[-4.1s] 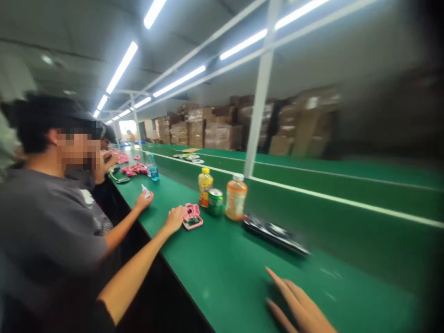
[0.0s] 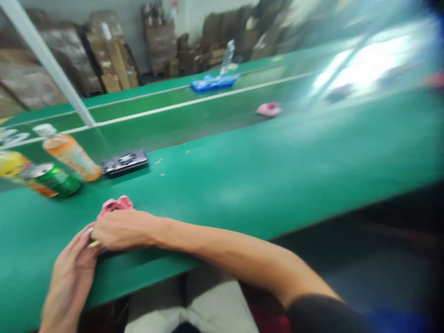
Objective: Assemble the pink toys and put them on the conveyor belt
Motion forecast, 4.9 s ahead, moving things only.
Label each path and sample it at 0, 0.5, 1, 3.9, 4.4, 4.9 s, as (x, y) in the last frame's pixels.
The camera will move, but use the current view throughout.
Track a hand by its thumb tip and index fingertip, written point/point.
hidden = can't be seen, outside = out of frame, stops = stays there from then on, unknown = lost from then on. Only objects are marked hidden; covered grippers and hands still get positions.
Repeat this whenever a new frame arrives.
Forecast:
pink toy camera: hidden hidden (135, 215) hidden (134, 218) (101, 223)

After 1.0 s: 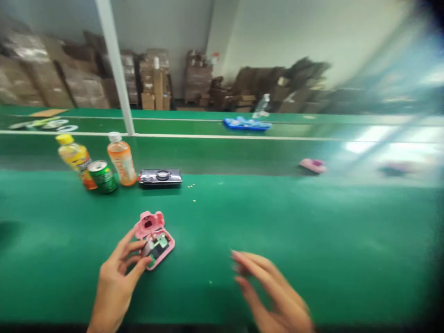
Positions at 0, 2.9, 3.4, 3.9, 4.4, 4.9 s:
pink toy camera: (155, 240) hidden (153, 244) (132, 246) (139, 234) (144, 226)
right hand: (212, 267)/(199, 247) (153, 197)/(164, 212) (139, 234)/(155, 226) (128, 240)/(113, 238) (134, 243)/(149, 232) (145, 235)/(148, 228)

